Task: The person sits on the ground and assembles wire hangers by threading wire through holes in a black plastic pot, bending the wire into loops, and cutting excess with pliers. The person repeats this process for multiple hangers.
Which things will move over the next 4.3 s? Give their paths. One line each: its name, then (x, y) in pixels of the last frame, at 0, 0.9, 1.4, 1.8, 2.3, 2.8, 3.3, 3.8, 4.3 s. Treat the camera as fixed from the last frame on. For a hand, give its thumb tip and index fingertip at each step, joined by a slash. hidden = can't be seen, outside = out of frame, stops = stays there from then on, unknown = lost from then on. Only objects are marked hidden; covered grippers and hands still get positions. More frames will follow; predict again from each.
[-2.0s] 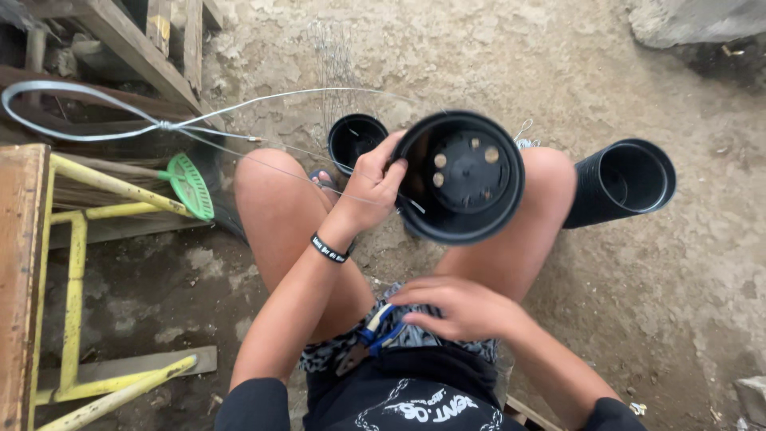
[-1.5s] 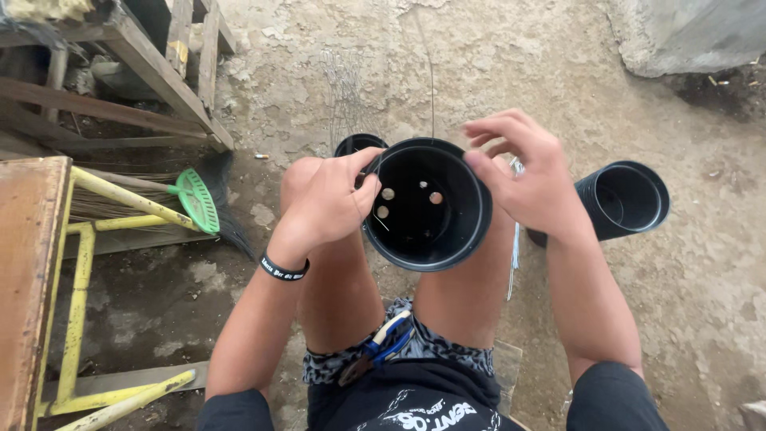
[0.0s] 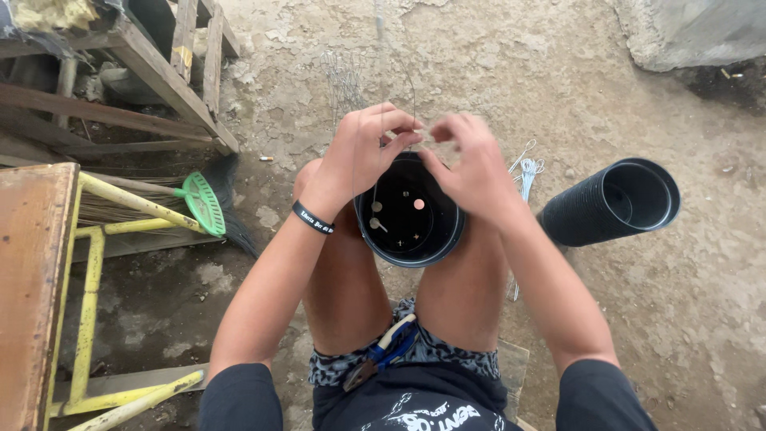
black plastic pot: (409, 213) (426, 198) (405, 151) (401, 161) (399, 163) (399, 163) (398, 160) (400, 167) (406, 163)
looped wire hanger: (410, 84) (465, 73) (435, 105) (452, 100) (456, 96) (451, 96) (432, 75) (462, 85) (461, 80)
left hand: (418, 136)/(416, 125) (374, 162)/(381, 169) (406, 179)/(402, 173) (410, 200)/(406, 194) (407, 195)/(407, 189) (404, 191)/(403, 188) (407, 204)/(412, 191) (402, 197)/(409, 185) (409, 208)/(413, 202)
right hand: (425, 156)/(430, 140) (487, 208)/(486, 205) (517, 148)/(522, 134) (420, 172)/(420, 162) (422, 170)/(424, 173) (420, 168)/(423, 171) (413, 163)/(414, 165) (420, 167)/(417, 170) (430, 217)/(428, 203)

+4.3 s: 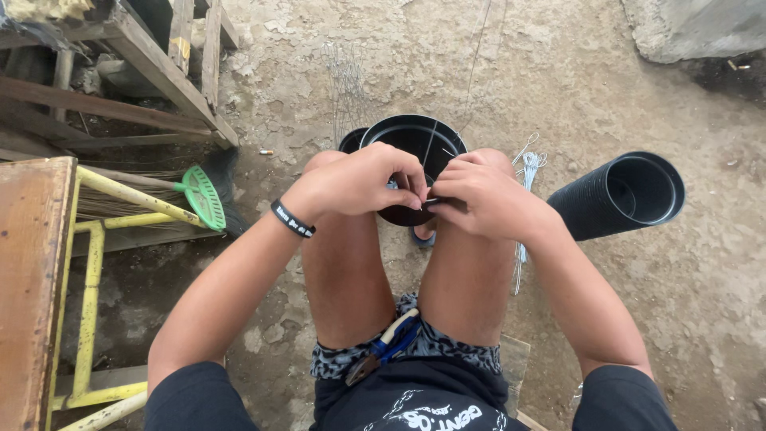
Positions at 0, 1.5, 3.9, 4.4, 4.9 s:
black plastic pot: (414, 158) (427, 88) (420, 111) (407, 123) (414, 135)
looped wire hanger: (473, 72) (269, 88) hidden hidden (346, 69)
left hand: (417, 204)/(420, 198) (377, 106)/(364, 76) unknown
right hand: (438, 213)/(436, 199) (389, 182)/(379, 157) (410, 188)/(407, 172) (415, 188)/(415, 177) (407, 194)/(408, 179)

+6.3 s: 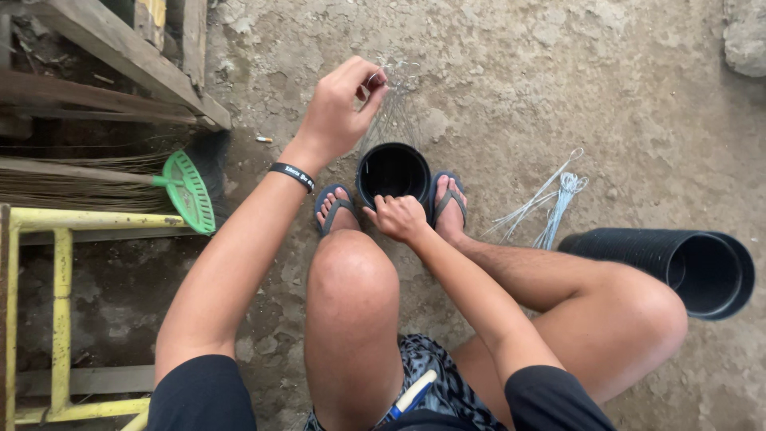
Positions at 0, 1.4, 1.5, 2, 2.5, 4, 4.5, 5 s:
looped wire hanger: (536, 198) (539, 190) (539, 191) (520, 212) (504, 224) (617, 132) (634, 58) (619, 57)
left hand: (383, 89)/(378, 82) (404, 228)/(416, 212) (409, 224)/(420, 210) (415, 222)/(425, 209) (413, 221)/(419, 211) (582, 125)/(587, 115) (584, 131)/(607, 119) (576, 135)/(582, 131)
right hand: (357, 207)/(378, 204) (525, 190)/(530, 199) (528, 192)/(531, 198) (507, 219)/(509, 223) (495, 213)/(504, 218) (633, 152)/(636, 129) (569, 188)/(585, 166) (566, 179)/(566, 175)

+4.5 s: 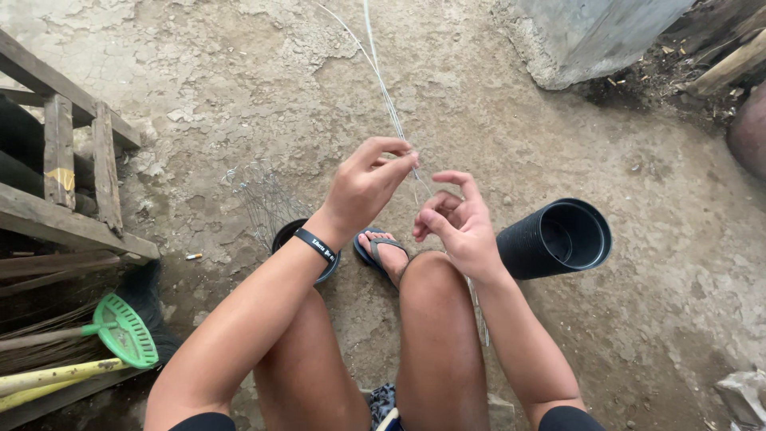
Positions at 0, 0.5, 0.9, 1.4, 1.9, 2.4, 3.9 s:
looped wire hanger: (393, 114) (401, 114) (382, 129) (365, 123) (346, 126) (331, 129) (334, 134)
left hand: (409, 169)/(417, 156) (410, 173)/(415, 169) (404, 173)/(404, 175) (384, 153)/(385, 158) (358, 138)/(361, 142) (320, 108)/(325, 114) (242, 36)/(249, 41)
right hand: (427, 214)/(431, 193) (428, 208)/(427, 205) (425, 206)/(429, 194) (397, 211)/(401, 198) (384, 214)/(388, 200) (383, 225)/(386, 211) (434, 231)/(438, 238)

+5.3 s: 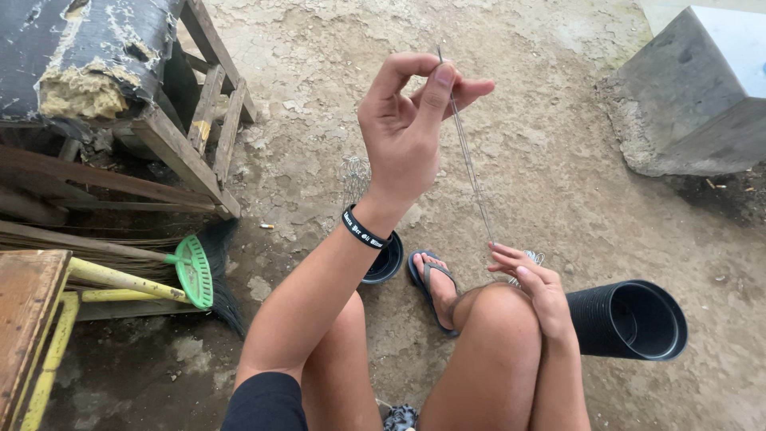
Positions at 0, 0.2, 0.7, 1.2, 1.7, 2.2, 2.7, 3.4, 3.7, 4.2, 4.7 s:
looped wire hanger: (468, 162) (459, 163) (463, 180) (483, 192) (483, 203) (418, 231) (407, 230) (393, 244) stops
blue and white handled pliers: hidden hidden hidden outside (536, 283) (558, 227) (575, 223) (509, 224) stops
left hand: (448, 80)/(452, 75) (464, 97)/(467, 93) (495, 155)/(498, 155) (507, 192)/(505, 190) (492, 207)/(493, 204) (499, 211)/(495, 206) (494, 210)/(492, 206) (486, 213)/(487, 208) (485, 217)/(487, 210) stops
right hand: (519, 269)/(498, 255) (539, 277)/(532, 264) outside outside (539, 307)/(515, 288) (573, 242)/(560, 218) (572, 240)/(554, 236) (505, 248)/(500, 234) (499, 247)/(497, 234) (496, 246)/(502, 236) (491, 244)/(483, 241)

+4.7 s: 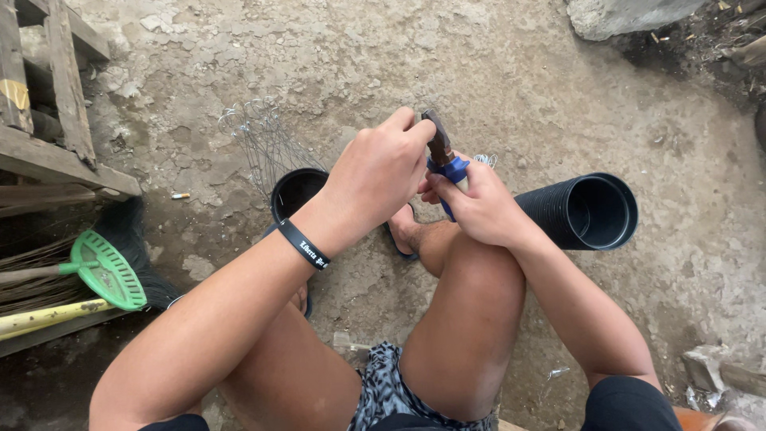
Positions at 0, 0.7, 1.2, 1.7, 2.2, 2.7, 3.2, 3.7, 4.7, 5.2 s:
looped wire hanger: (305, 215) (304, 218) (297, 220) (296, 220) (296, 218) (295, 216) (295, 214) (262, 199) (278, 185) (272, 182)
blue and white handled pliers: (448, 164) (444, 165) (440, 165) (438, 164) (447, 143) hidden hidden hidden hidden hidden
left hand: (421, 152)/(421, 142) (418, 157)/(418, 142) (414, 152)/(414, 142) (414, 154)/(414, 145) (408, 142)/(412, 129) (405, 138)/(402, 135) (420, 152)/(413, 149) (403, 152)/(400, 145) (409, 153)/(405, 147) (413, 148)/(403, 146)
right hand: (431, 177)/(422, 174) (429, 178)/(418, 175) (412, 195)/(427, 189) (413, 185)/(431, 192) (428, 157)/(442, 163) (445, 245)/(451, 246) (469, 175)/(467, 162) (419, 152)/(414, 144) (423, 157)/(418, 140) (421, 149)/(426, 144)

